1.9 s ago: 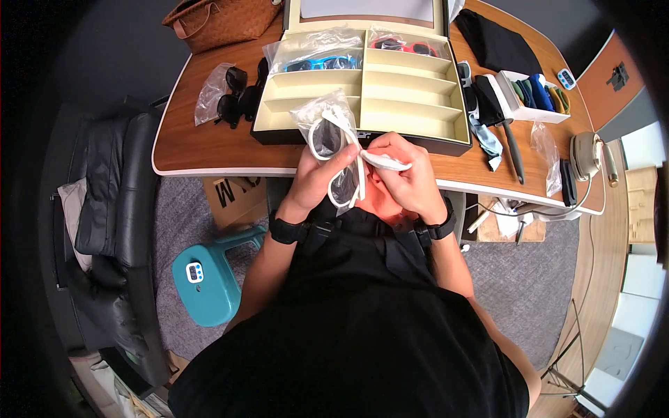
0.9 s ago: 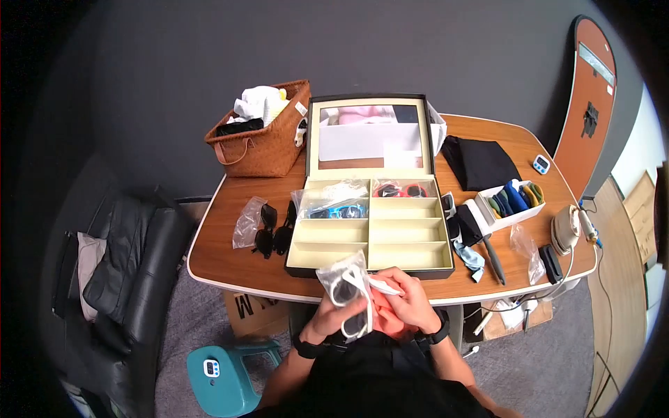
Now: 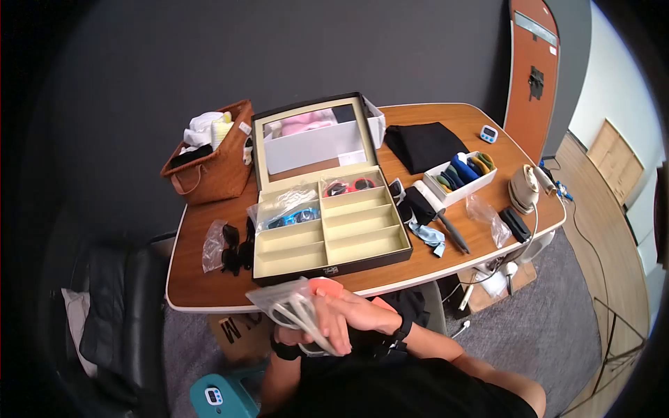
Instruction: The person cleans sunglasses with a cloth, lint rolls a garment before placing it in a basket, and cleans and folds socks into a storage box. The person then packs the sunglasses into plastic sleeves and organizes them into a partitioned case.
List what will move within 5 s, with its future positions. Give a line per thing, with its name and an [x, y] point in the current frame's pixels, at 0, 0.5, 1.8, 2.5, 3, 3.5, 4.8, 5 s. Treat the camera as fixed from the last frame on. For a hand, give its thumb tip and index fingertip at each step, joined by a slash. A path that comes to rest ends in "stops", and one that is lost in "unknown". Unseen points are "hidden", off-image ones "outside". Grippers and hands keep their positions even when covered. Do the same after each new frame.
white sunglasses in plastic sleeve: [296, 316] [272, 299] [298, 291] [283, 264] [290, 246] [296, 241] stops
orange cleaning cloth: [328, 291] [340, 283] [332, 278] [310, 303] [375, 285] [372, 285] stops
blue sunglasses in plastic sleeve: [294, 218] [294, 218] [294, 218] [294, 218] [294, 218] [294, 218] [304, 190] [313, 269]
left hand: [302, 341]/[321, 333] [296, 293]/[299, 281] [303, 277]/[307, 263] [303, 278]/[289, 257] [278, 249]/[281, 234] [294, 248]/[294, 232] [301, 201]/[296, 190] [307, 258]/[317, 235]
right hand: [322, 291]/[309, 308] [347, 274]/[332, 263] [337, 288]/[327, 289] [322, 323]/[302, 313] [390, 253]/[380, 265] [380, 254]/[369, 260] [378, 257]/[377, 270] [387, 246]/[370, 247]

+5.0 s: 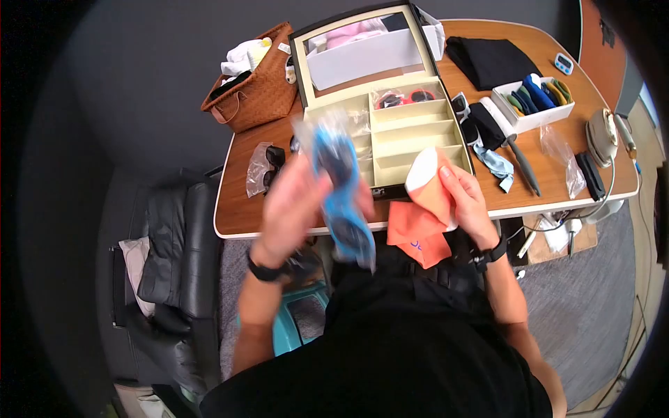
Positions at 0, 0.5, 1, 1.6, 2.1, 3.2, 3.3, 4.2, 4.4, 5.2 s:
orange cleaning cloth: [422, 210] [397, 219] [387, 225] [383, 226] [385, 225] [385, 226] [384, 226] [384, 221] stops
blue sunglasses in plastic sleeve: [341, 193] [378, 178] [374, 196] stops
left hand: [330, 180]/[347, 150] [381, 178]/[381, 167] [358, 208]/[373, 185] [364, 214]/[375, 185] [373, 214]/[377, 186] [378, 220]/[377, 188] [378, 219]/[377, 188] [361, 209]/[376, 186] stops
right hand: [443, 170]/[424, 169] [409, 176]/[391, 153] [380, 217]/[373, 176] [378, 220]/[377, 179] [375, 222]/[377, 195] stops

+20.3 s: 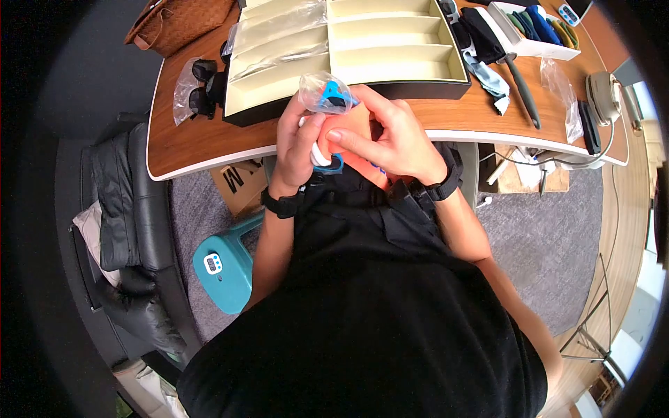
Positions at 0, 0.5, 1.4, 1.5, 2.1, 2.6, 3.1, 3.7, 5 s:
orange cleaning cloth: [346, 129] [346, 129] [344, 128] [343, 128] [343, 128] [347, 131] [353, 144] [351, 174] [351, 143]
blue sunglasses in plastic sleeve: [329, 96] [331, 96] [333, 97] [335, 99] [333, 99] [337, 98] [342, 102] [187, 177] [136, 115]
left hand: [318, 115]/[331, 90] [318, 115]/[330, 88] [314, 116]/[327, 90] [313, 116]/[324, 89] [310, 116]/[321, 88] [324, 118]/[324, 91] [332, 118]/[330, 94] [282, 147]/[254, 124] [334, 137]/[348, 89]
right hand: [334, 140]/[337, 104] [335, 139]/[336, 101] [336, 139]/[337, 104] [337, 139]/[337, 103] [335, 141]/[336, 106] [339, 147]/[337, 103] [357, 116]/[343, 99] [343, 131]/[341, 114] [370, 174]/[348, 86]

